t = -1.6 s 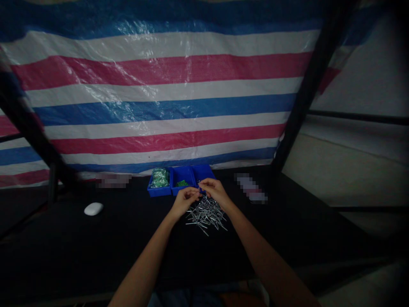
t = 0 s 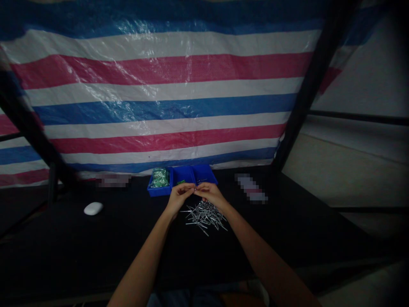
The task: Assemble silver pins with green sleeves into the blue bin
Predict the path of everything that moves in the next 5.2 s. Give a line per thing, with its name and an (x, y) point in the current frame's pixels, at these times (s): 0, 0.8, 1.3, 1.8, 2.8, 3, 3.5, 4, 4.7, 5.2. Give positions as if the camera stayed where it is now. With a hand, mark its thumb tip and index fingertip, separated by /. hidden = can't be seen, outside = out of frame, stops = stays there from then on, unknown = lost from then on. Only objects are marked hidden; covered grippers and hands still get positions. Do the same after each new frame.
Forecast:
thin silver pin: (195, 188) (195, 187) (197, 184) (201, 182) (205, 181) (205, 181) (204, 181) hidden hidden hidden
thin silver pin: hidden hidden hidden hidden hidden (198, 205) (198, 197) (196, 188) stops
left hand: (194, 190)/(195, 185) (193, 189)/(192, 187) (192, 188)/(191, 187) (193, 188)/(191, 185) (198, 207)/(198, 207) (199, 208)/(198, 208) (199, 199)/(199, 201) (196, 190)/(197, 192) stops
right hand: (195, 192)/(197, 191) (199, 189)/(199, 186) (203, 185)/(203, 183) (208, 181)/(208, 179) (212, 179)/(211, 178) (211, 179)/(211, 178) (210, 179)/(210, 178) (200, 187)/(197, 185) (197, 192)/(197, 190) (196, 191)/(196, 190)

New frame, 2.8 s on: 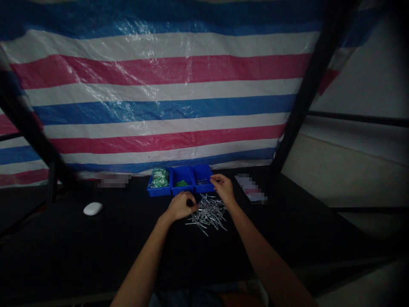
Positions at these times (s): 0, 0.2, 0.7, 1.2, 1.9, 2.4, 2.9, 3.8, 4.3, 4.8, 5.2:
thin silver pin: hidden (197, 206) (198, 197) (196, 188) (196, 188) (196, 189) (194, 190) (196, 191) stops
left hand: (198, 207)/(197, 207) (198, 208)/(198, 208) (199, 199)/(198, 201) (196, 190)/(196, 193) (197, 192)/(197, 190) (196, 191)/(196, 190) (194, 190)/(193, 187) (197, 191)/(196, 188) (199, 194)/(197, 190) (198, 195)/(195, 193) (198, 195)/(194, 193)
right hand: (211, 179)/(211, 178) (210, 179)/(210, 178) (209, 179)/(209, 179) (199, 187)/(197, 185) (196, 192)/(197, 190) (196, 191)/(196, 190) (196, 193)/(197, 191) (195, 194)/(198, 192) (198, 190)/(199, 186) (199, 187)/(198, 184) (198, 190)/(197, 188)

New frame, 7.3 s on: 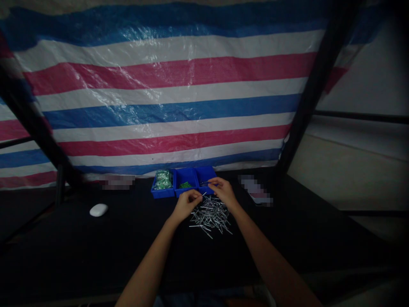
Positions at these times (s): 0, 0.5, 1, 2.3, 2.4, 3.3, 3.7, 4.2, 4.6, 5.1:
thin silver pin: (203, 195) (201, 192) (202, 193) (196, 192) (197, 192) (200, 192) (203, 191) (206, 181) stops
left hand: (203, 198)/(202, 199) (202, 194)/(201, 194) (203, 198)/(203, 194) (194, 188)/(196, 186) (194, 189)/(196, 187) (199, 192)/(201, 195) (202, 197)/(199, 195) (137, 182)/(113, 187) (141, 177)/(115, 180) (134, 179)/(111, 181)
right hand: (209, 185)/(208, 183) (202, 191)/(200, 190) (202, 189)/(201, 189) (198, 197)/(201, 193) (198, 197)/(200, 193) (199, 194)/(198, 194) (203, 189)/(202, 188) (211, 180)/(211, 179) (210, 182)/(209, 182) (211, 184)/(210, 183)

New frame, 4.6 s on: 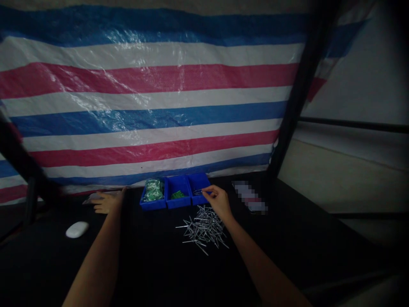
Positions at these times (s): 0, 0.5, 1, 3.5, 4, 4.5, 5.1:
pink smartphone: (102, 197) (103, 194) hidden (83, 223) (83, 223) (83, 223) (80, 227)
right hand: (204, 192)/(203, 191) (205, 194)/(204, 192) (206, 192)/(205, 190) (201, 221)/(199, 215) (202, 222)/(199, 216) (204, 219)/(201, 217) (210, 212)/(203, 211)

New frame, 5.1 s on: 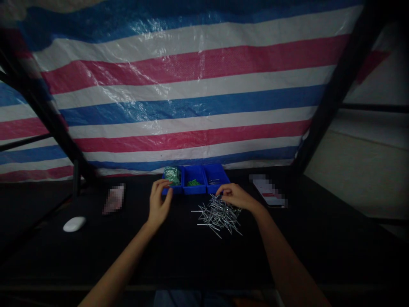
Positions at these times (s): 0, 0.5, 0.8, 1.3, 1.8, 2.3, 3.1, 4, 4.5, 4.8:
thin silver pin: (215, 197) (220, 192) (218, 190) (214, 190) (212, 191) (212, 191) (216, 191) (210, 187) (214, 183) (217, 181)
left hand: (171, 190)/(173, 184) (218, 196)/(220, 197) (219, 198)/(218, 197) (214, 195)/(214, 194) (211, 192)/(212, 187) (213, 192)/(212, 188) (220, 199)/(217, 198) (207, 187)/(204, 184) (206, 189)/(205, 183) (164, 188)/(160, 182)
right hand: (224, 199)/(217, 197) (225, 189)/(219, 186) (219, 187)/(216, 186) (217, 188)/(215, 191) (213, 201)/(215, 195) (212, 200)/(213, 195) (217, 190)/(213, 187) (216, 189)/(215, 187) (219, 185)/(219, 184) (222, 181)/(223, 180)

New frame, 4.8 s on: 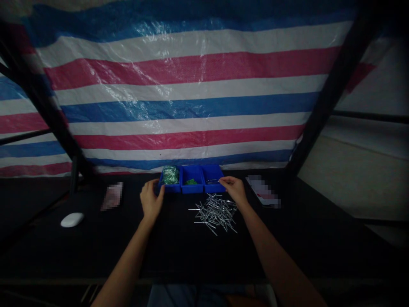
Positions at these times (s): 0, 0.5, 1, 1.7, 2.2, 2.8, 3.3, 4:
thin silver pin: hidden hidden hidden (209, 195) (214, 186) (214, 188) (207, 190) (209, 189)
left hand: (163, 186)/(159, 180) (122, 196)/(106, 204) (121, 195)/(113, 194) (157, 173)/(154, 169) (215, 192)/(217, 195) (215, 191)/(217, 196) (208, 187)/(209, 192) (210, 189)/(209, 189)
right hand: (219, 181)/(220, 180) (215, 188)/(214, 187) (214, 207)/(212, 201) (212, 197)/(211, 198) (215, 183)/(214, 184) (214, 185)/(214, 186) (210, 193)/(210, 193) (209, 194)/(209, 189)

